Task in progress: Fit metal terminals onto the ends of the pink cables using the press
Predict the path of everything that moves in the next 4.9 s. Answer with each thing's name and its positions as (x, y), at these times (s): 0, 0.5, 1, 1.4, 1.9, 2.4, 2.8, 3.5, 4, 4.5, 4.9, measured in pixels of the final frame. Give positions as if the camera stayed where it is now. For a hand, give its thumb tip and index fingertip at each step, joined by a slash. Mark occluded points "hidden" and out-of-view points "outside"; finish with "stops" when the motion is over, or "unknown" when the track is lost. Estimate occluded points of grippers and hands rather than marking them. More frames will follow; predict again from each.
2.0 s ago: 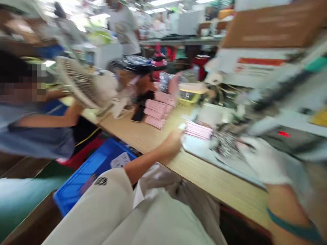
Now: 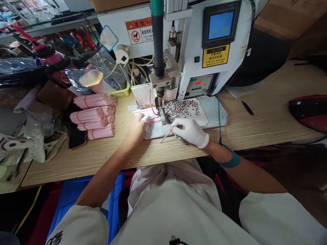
pink cable: (167, 135) (159, 138) (157, 129) hidden hidden hidden (153, 116) stops
left hand: (148, 122)/(149, 123) (146, 130)/(150, 132) unknown
right hand: (169, 129)/(170, 131) (162, 127)/(161, 126) (160, 129)/(160, 124) (173, 107)/(168, 107) (174, 110)/(171, 111) (177, 108)/(173, 109) (171, 108)/(170, 108) (167, 110)/(167, 108) (162, 114)/(163, 110) stops

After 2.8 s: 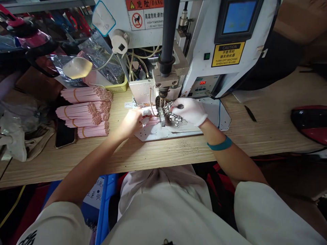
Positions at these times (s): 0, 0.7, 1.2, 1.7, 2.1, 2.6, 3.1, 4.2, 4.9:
pink cable: (152, 117) (151, 116) (152, 115) (154, 116) (154, 116) (155, 116) (155, 115) (151, 145) (151, 145)
left hand: (148, 118)/(151, 118) (154, 119)/(154, 119) (154, 116)/(150, 121) (158, 119)/(156, 121) (159, 119)/(157, 120) (159, 120)/(158, 120) (158, 119)/(156, 120) (149, 123)/(151, 125) (158, 120)/(153, 122)
right hand: (172, 109)/(171, 109) (169, 112)/(169, 109) (163, 116)/(164, 111) (162, 115)/(164, 111) (163, 115)/(165, 111) (163, 115)/(165, 111) (163, 115)/(164, 110) (177, 111)/(174, 111) (166, 114)/(166, 110)

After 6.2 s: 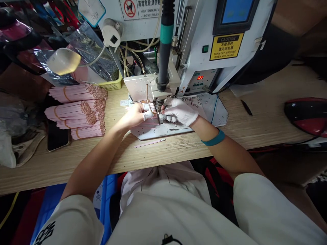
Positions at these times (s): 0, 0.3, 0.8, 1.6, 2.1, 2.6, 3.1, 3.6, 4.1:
pink cable: (153, 114) (153, 114) (152, 127) (151, 145) stops
left hand: (155, 116)/(153, 118) (154, 117)/(152, 119) (154, 129)/(153, 128) (156, 120)/(151, 123) (157, 116)/(153, 119) (156, 117)/(153, 119) (156, 116)/(154, 117) (158, 116)/(154, 117) (154, 118)/(153, 118)
right hand: (161, 112)/(163, 109) (161, 112)/(163, 109) (172, 104)/(170, 103) (163, 110)/(166, 109) (163, 110)/(163, 107) (162, 112)/(162, 109) (161, 112)/(161, 109) (162, 111)/(162, 109) (165, 109)/(164, 105)

